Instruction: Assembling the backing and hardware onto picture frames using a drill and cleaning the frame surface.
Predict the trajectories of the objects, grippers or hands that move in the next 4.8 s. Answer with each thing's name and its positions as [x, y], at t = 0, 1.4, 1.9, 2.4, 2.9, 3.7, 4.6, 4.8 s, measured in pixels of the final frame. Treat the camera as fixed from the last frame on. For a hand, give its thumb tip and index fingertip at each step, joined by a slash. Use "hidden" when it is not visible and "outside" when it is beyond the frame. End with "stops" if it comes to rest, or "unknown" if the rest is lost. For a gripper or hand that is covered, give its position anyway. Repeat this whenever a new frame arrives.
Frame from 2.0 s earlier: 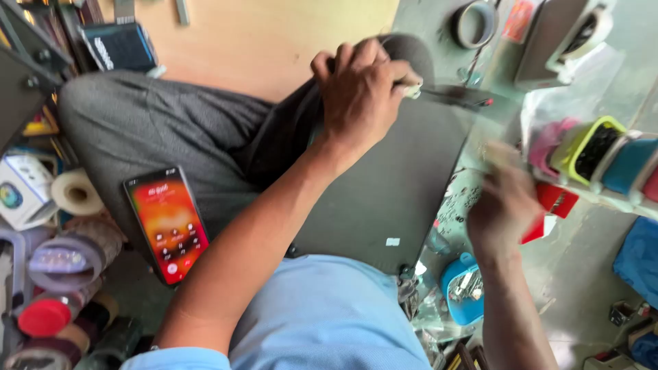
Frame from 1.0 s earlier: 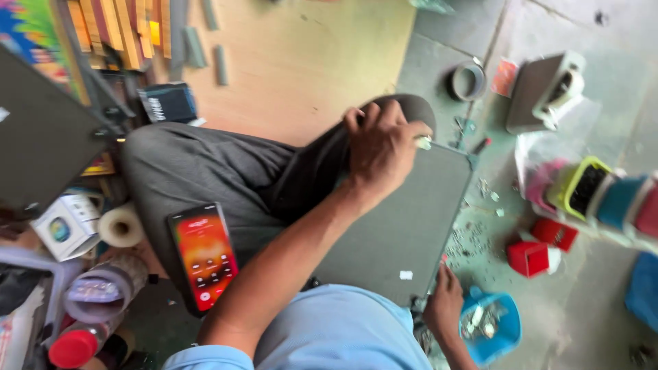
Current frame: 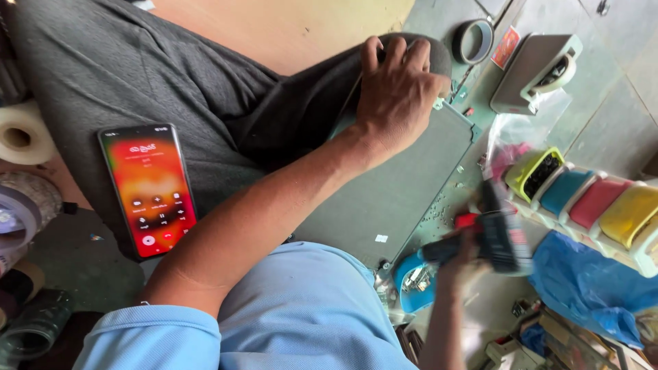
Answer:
black-backed picture frame: [391, 185] [389, 182] [390, 180] [389, 178] [391, 176] [386, 173] [400, 166] [405, 165]
cordless drill: [493, 236] [558, 122] [562, 116] [554, 116] [548, 116] [503, 187] hidden hidden
left hand: [426, 87]/[442, 93] [427, 79]/[436, 82] [420, 79]/[425, 84] [421, 75]/[424, 86] [422, 76]/[423, 85] [432, 85]/[432, 85] [430, 102]/[442, 91] [432, 102]/[448, 87]
right hand: [465, 228]/[479, 222] [525, 149]/[539, 126] [527, 148]/[544, 116] [524, 144]/[542, 114] [522, 145]/[538, 117] [471, 192]/[482, 187] [396, 248]/[391, 230] [399, 224]/[397, 221]

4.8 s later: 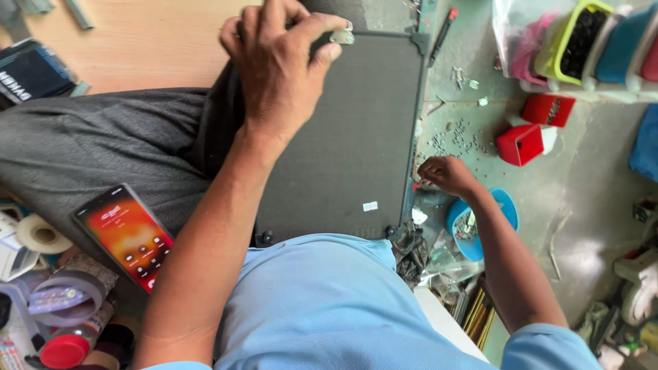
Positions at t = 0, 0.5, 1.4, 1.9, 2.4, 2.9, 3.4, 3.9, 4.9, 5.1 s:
black-backed picture frame: [337, 136] [333, 145] [326, 151] [322, 153] [322, 150] [327, 154] [326, 152] [336, 143] [331, 141] [329, 136]
small black screw: hidden hidden [358, 36] [345, 31] hidden hidden hidden hidden hidden hidden
left hand: [335, 49]/[337, 23] [343, 65]/outside [337, 58]/[344, 25] [341, 50]/[345, 12] [343, 42]/[346, 35] [335, 43]/[349, 42] [342, 49]/[342, 46] [351, 45]/[346, 38] [342, 38]/[342, 36] [344, 38]/[338, 33]
right hand: [422, 176]/[420, 174] [434, 109]/[440, 116] [374, 29]/[387, 26] [356, 35]/[358, 25] [404, 48]/[402, 28] [376, 158]/[374, 144] [376, 141]/[380, 124] [414, 133]/[423, 114] [399, 132]/[422, 119] [399, 133]/[410, 120]

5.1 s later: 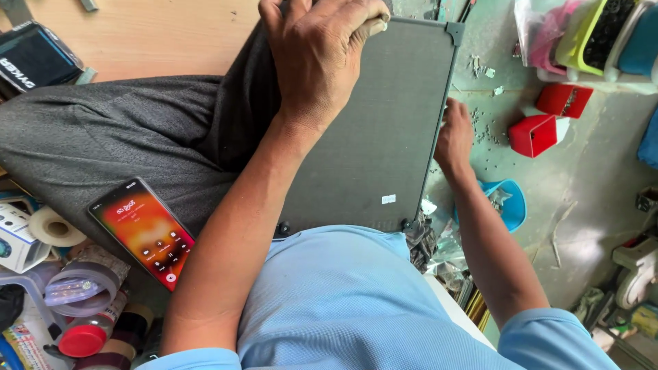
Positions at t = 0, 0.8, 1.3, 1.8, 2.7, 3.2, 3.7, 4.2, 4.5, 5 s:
black-backed picture frame: [365, 123] [374, 122] [374, 121] [380, 128] [365, 151] [367, 148] [362, 146] [364, 144] [371, 148] [368, 151]
wooden-handled hammer: hidden hidden hidden hidden hidden [568, 59] [521, 75] [543, 66] hidden hidden
left hand: [386, 17]/[380, 11] [369, 11]/[350, 36] [396, 14]/[389, 10] [397, 17]/[394, 11] [391, 40]/[393, 33] [384, 33]/[395, 26] [383, 34]/[390, 27] [382, 31]/[387, 25] [375, 49]/[378, 8] [369, 51]/[383, 29]
right hand: [425, 120]/[437, 105] [395, 266]/[389, 260] [389, 214]/[393, 202] [398, 179]/[397, 168] [407, 128]/[409, 115] [511, 108]/[538, 66] [527, 115]/[522, 101] [508, 108]/[502, 123] [410, 167]/[408, 163] [430, 65]/[438, 41]

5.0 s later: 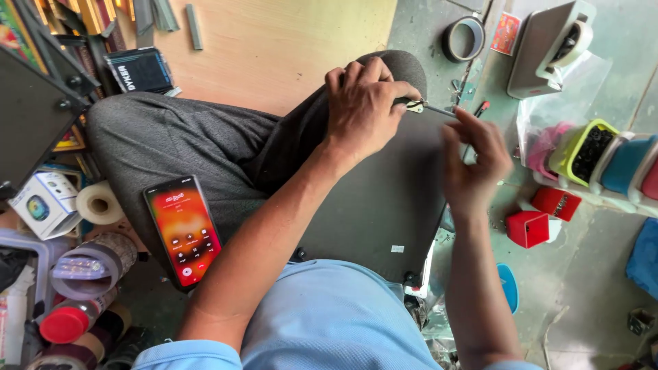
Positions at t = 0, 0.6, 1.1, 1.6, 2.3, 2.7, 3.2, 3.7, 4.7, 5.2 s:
black-backed picture frame: [389, 187] [387, 187] [400, 184] [397, 180] [393, 191] [388, 189] [381, 189] [376, 192] [380, 190] [381, 190]
small black screw: hidden hidden hidden hidden hidden hidden [426, 127] [410, 108] [406, 107] [404, 106]
left hand: [403, 109]/[416, 95] [402, 110]/[417, 92] [403, 112]/[417, 70] [400, 113]/[407, 73] [403, 128]/[404, 82] [406, 126]/[405, 92] [406, 125]/[413, 88] [405, 120]/[415, 94] stops
right hand: [450, 127]/[458, 111] [534, 113]/[533, 108] [489, 153]/[488, 151] [501, 195]/[499, 193] [487, 192]/[486, 197] [520, 175]/[519, 180] [445, 111]/[448, 111] [416, 108]/[421, 100] [410, 108]/[415, 101] [409, 108]/[416, 102]

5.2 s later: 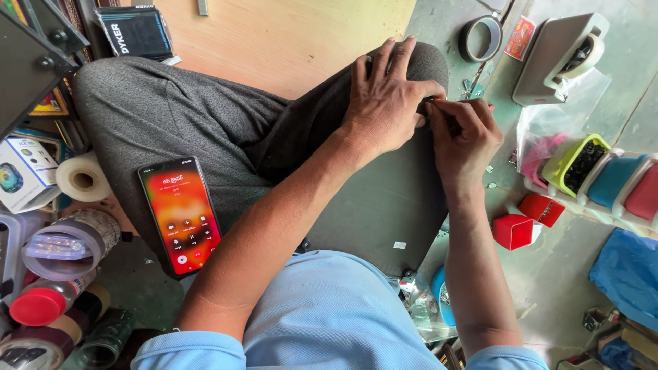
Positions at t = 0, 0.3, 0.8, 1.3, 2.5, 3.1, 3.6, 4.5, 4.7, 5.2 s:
cordless drill: [453, 218] [453, 218] [453, 218] [453, 218] [453, 218] [453, 218] [443, 224] [600, 206] [544, 187] [532, 155]
left hand: [421, 122]/[438, 93] [420, 122]/[439, 95] [416, 126]/[440, 68] [417, 120]/[427, 56] [416, 115]/[429, 50] [414, 116]/[433, 86] [423, 123]/[433, 99] [437, 125]/[455, 84] [435, 121]/[449, 91] [431, 116]/[442, 98]
right hand: [432, 106]/[440, 102] [511, 127]/[511, 126] [432, 188]/[441, 180] [394, 200]/[392, 187] [468, 147]/[480, 123] [413, 214]/[413, 209] [419, 226]/[428, 211] [565, 221]/[573, 206] [528, 197]/[527, 181] [524, 173]/[519, 151]

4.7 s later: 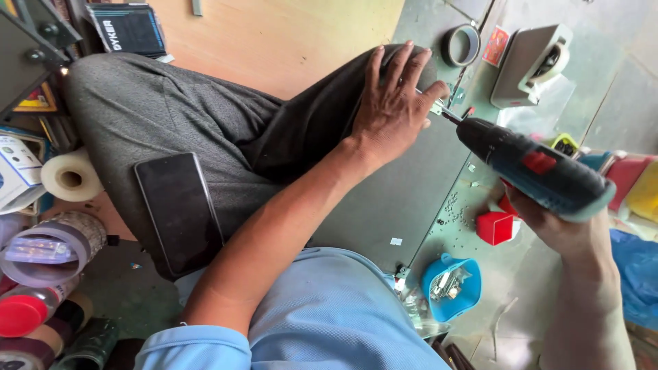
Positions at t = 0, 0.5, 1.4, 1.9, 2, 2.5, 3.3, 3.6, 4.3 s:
black-backed picture frame: [391, 185] [392, 183] [391, 182] [391, 183] [391, 184] [388, 183] outside outside outside
cordless drill: [535, 170] [530, 143] [528, 129] [529, 125] [529, 127] [522, 129] [424, 215] stops
left hand: [428, 117]/[441, 88] [423, 112]/[435, 95] [419, 99]/[442, 68] [417, 99]/[442, 67] [417, 99]/[443, 67] [414, 119]/[431, 64] [93, 80]/[85, 79] outside outside
right hand: [514, 185]/[514, 170] [509, 164]/[505, 143] [520, 164]/[522, 129] [516, 160]/[520, 129] [517, 162]/[520, 129] [507, 166]/[503, 142] [422, 190]/[430, 177] [428, 151]/[443, 135] [396, 141]/[434, 114]

